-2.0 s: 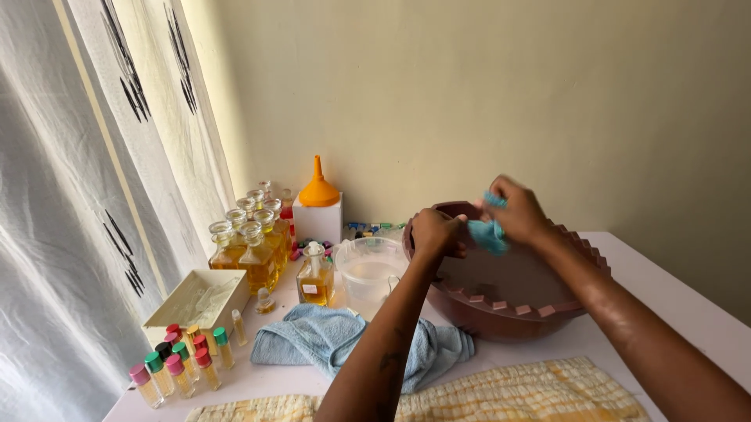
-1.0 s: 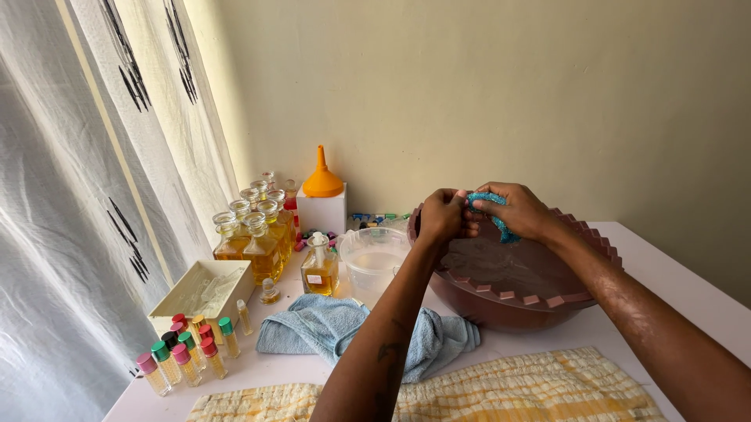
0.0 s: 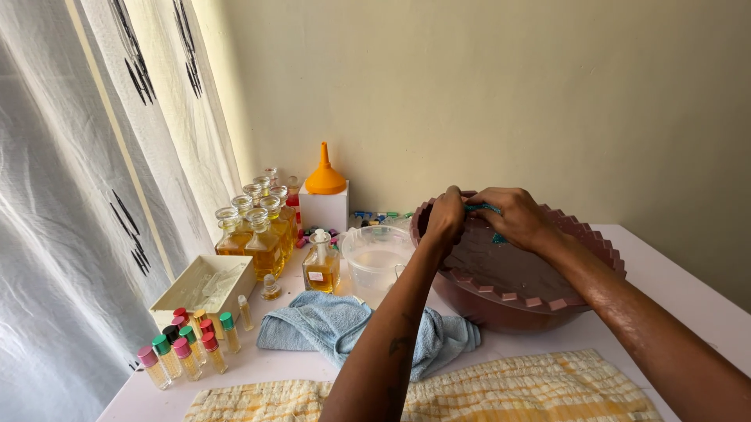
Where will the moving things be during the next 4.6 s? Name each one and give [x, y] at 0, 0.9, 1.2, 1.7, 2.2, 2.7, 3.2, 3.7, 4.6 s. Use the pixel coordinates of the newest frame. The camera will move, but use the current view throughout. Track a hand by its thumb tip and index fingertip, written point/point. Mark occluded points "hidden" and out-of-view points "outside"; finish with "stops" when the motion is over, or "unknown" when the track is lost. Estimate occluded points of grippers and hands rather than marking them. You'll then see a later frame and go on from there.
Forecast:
teal scrubbing cloth: [492, 219] [506, 223] [504, 214] [506, 264] [489, 269] stops
light blue towel: [351, 332] [351, 332] [351, 332] [351, 332] [351, 332] [351, 332] [351, 332] [351, 332] [349, 365]
small pink bottle cap: hidden hidden hidden hidden [480, 204] hidden hidden hidden [374, 323]
left hand: [461, 196]/[470, 203] [475, 198]/[479, 203] [480, 191]/[479, 219] [475, 269]/[472, 259] [477, 208]/[470, 209] [464, 225]/[453, 220] [374, 226]/[360, 229] [371, 373]/[385, 380] [378, 331]/[371, 334]
right hand: [474, 207]/[466, 203] [483, 205]/[482, 206] [482, 210]/[485, 203] [490, 257]/[490, 251] [477, 206]/[470, 204] [513, 227]/[502, 231] [542, 247]/[562, 246] [442, 277]/[435, 272] [412, 334]/[402, 330]

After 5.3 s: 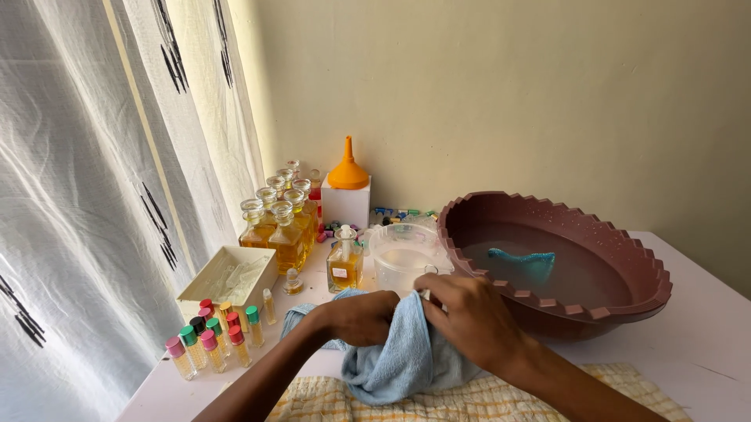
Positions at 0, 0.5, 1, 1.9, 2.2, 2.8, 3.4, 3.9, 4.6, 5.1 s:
light blue towel: [395, 352] [392, 354] [394, 355] [388, 331] [408, 335] [399, 346] [417, 346] [411, 345] [418, 347] [419, 355]
left hand: [392, 335]/[389, 339] [403, 324]/[403, 331] [418, 316]/[393, 329] [389, 293]/[399, 285] [403, 297]/[436, 290] [435, 334]/[425, 314] [437, 324]/[422, 320] [425, 324]/[416, 311] [435, 331]/[421, 326] [432, 329]/[418, 327]
right hand: [423, 299]/[415, 294] [429, 320]/[406, 313] [433, 324]/[427, 313] [428, 326]/[443, 319] [441, 310]/[440, 297] [441, 329]/[446, 318] [439, 323]/[434, 323] [440, 325]/[430, 304] [438, 325]/[442, 324] [428, 331]/[431, 336]

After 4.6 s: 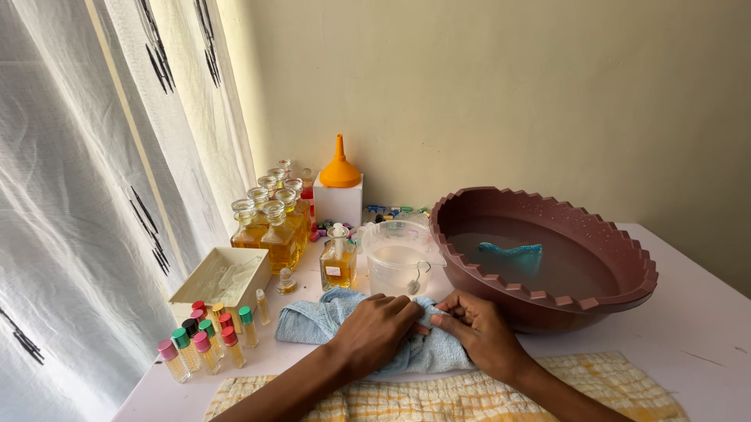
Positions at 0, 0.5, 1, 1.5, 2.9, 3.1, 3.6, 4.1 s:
left hand: [428, 325]/[414, 321] [426, 323]/[412, 321] [426, 324]/[421, 305] [417, 324]/[418, 310] [412, 325]/[415, 318] [410, 317]/[410, 308] stops
right hand: [432, 319]/[436, 318] [422, 325]/[425, 330] [423, 325]/[443, 320] [425, 327]/[427, 321] [423, 335]/[428, 314] [415, 324]/[411, 310] [423, 330]/[438, 324] [418, 325]/[422, 317]

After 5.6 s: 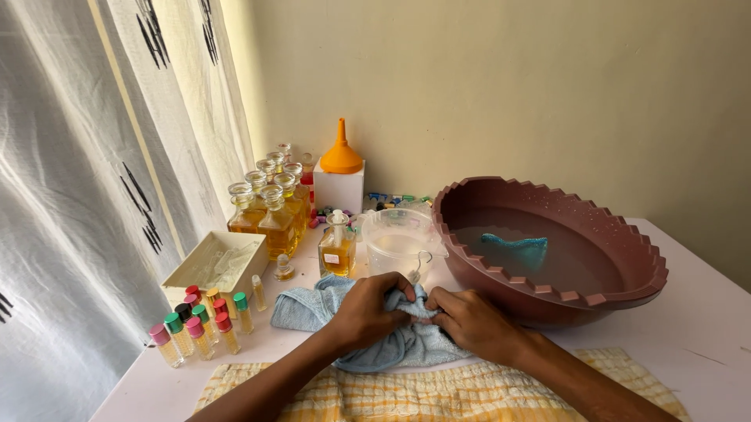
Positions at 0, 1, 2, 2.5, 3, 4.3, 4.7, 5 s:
light blue towel: [393, 336] [388, 328] [379, 309] [378, 309] [391, 318] [390, 329] stops
small pink bottle cap: hidden hidden hidden hidden [382, 249] [378, 279] [390, 290] [394, 287]
left hand: [410, 320]/[411, 300] [384, 284]/[399, 279] [254, 351]/[264, 349] [248, 358]/[261, 350] [396, 255]/[391, 247] [394, 296]/[381, 267] [404, 305]/[400, 281] [401, 299]/[400, 279]
right hand: [432, 316]/[429, 312] [436, 335]/[455, 325] [454, 259]/[452, 262] [443, 273]/[436, 260] [416, 265]/[418, 248] [408, 288]/[405, 283] [415, 284]/[412, 271] [408, 291]/[411, 284]

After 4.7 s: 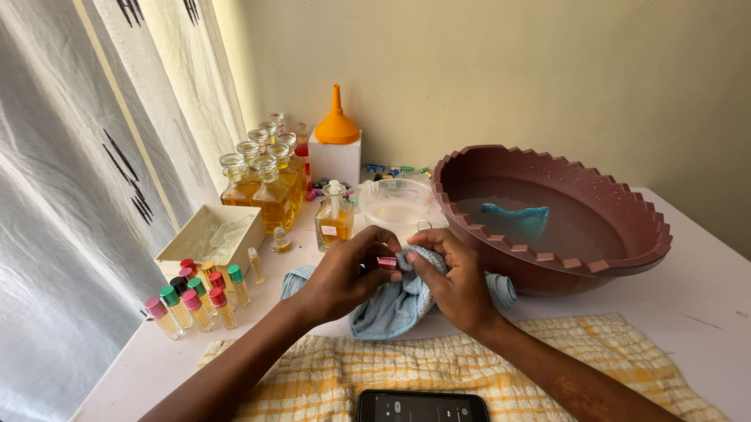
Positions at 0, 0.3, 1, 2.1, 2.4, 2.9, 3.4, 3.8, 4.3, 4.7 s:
left hand: [401, 276]/[397, 252] [398, 270]/[396, 250] [395, 257]/[385, 271] [408, 284]/[399, 245] [395, 266]/[404, 251] [405, 268]/[400, 272] [396, 268]/[389, 260] [394, 269]/[398, 254] [397, 266]/[381, 284] [389, 251]/[382, 274]
right hand: [412, 254]/[409, 242] [405, 262]/[408, 254] [399, 266]/[399, 254] [402, 266]/[397, 262] [412, 262]/[416, 260] [407, 267]/[417, 276] [407, 265]/[404, 232] [404, 271]/[407, 258] [399, 276]/[403, 270] [412, 257]/[399, 241]

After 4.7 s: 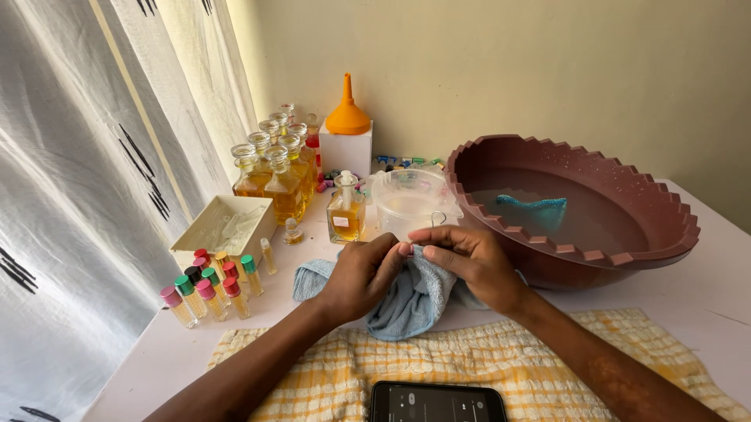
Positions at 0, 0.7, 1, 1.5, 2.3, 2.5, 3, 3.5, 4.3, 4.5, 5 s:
small pink bottle cap: hidden [413, 261] [406, 250] [406, 246] [407, 240] [413, 246] stops
left hand: [402, 245]/[395, 268] [413, 246]/[392, 288] [421, 253]/[412, 235] [425, 242]/[428, 235] [408, 247]/[407, 237] [413, 245]/[404, 250] [410, 235]/[410, 277] [411, 243]/[401, 255] [407, 254]/[413, 244] [408, 254]/[407, 255] [407, 256]/[411, 243]
right hand: [426, 250]/[412, 235] [416, 263]/[421, 265] [418, 249]/[424, 260] [442, 229]/[426, 224] [427, 246]/[422, 234] [425, 250]/[425, 240] [418, 252]/[417, 247] [418, 252]/[422, 247] [421, 249]/[428, 249] [420, 249]/[426, 255] [426, 253]/[431, 245]

